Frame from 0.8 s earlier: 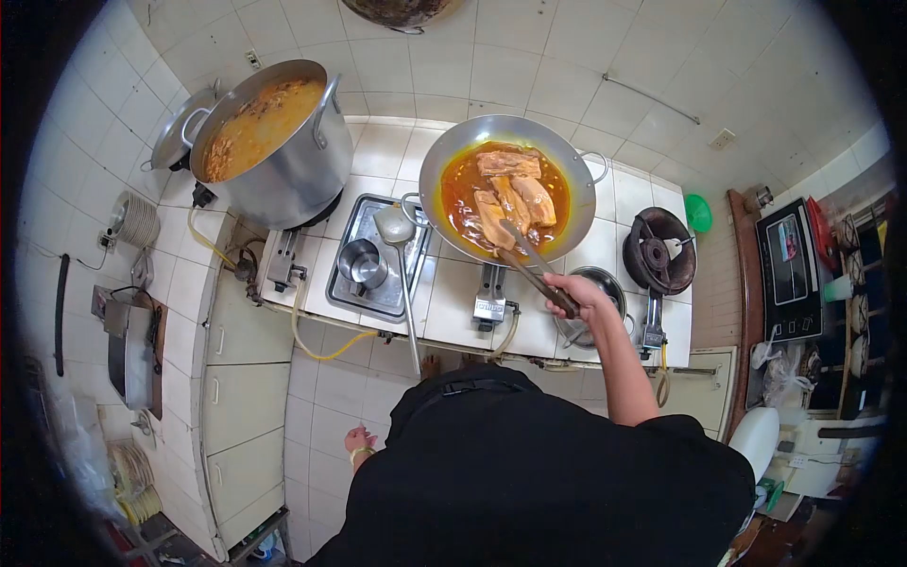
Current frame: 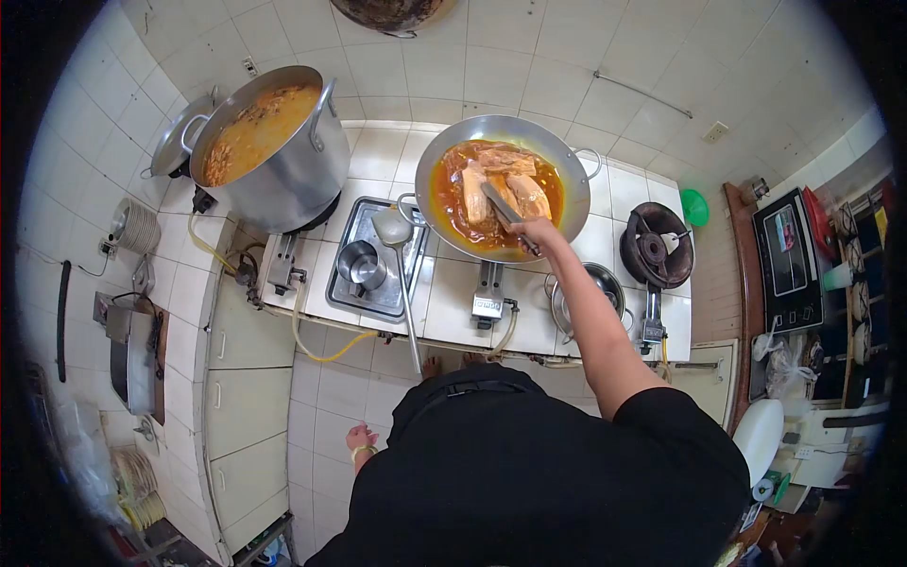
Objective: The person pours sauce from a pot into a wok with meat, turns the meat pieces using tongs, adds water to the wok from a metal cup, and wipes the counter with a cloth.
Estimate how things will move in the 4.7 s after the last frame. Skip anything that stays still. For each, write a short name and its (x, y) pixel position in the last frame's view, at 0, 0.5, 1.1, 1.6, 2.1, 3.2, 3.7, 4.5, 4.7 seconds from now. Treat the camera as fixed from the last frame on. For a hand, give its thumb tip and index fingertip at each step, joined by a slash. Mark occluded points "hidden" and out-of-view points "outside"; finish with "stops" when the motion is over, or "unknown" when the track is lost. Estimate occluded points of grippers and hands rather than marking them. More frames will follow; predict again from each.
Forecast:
metal tongs: (507, 214) (502, 213) (510, 211) (544, 212) (541, 185) (483, 216) (598, 307) (591, 309) (591, 309)
left hand: (361, 421)/(364, 426) (362, 426)/(365, 431) (360, 416)/(361, 421) (359, 415)/(361, 422) (356, 414)/(358, 419) (355, 408)/(357, 413) (361, 395)/(359, 400) (521, 424)/(524, 428) (526, 501)/(530, 503)
right hand: (512, 227)/(516, 234) (495, 233)/(504, 226) (530, 236)/(532, 229) (555, 234)/(562, 236) (556, 200)/(559, 199) (516, 236)/(521, 228) (600, 335)/(618, 332) (596, 378)/(618, 372) (570, 445)/(589, 445)

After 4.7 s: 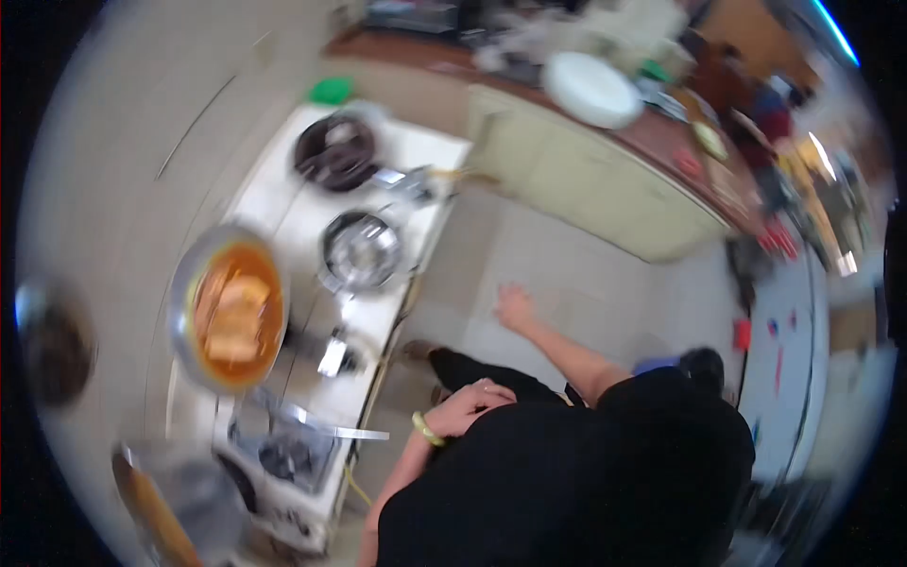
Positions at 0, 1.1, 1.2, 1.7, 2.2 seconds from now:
red cloth: (689, 164) (689, 164) (689, 164) (685, 158) (629, 120)
left hand: (505, 413)/(514, 405) (714, 213)/(709, 214) (697, 186)/(693, 187) (695, 144)/(689, 145) (672, 144)/(672, 150)
right hand: (497, 310)/(504, 289) (685, 290)/(691, 291) (686, 266)/(693, 266) (693, 152)/(696, 139) (640, 112)/(638, 104)

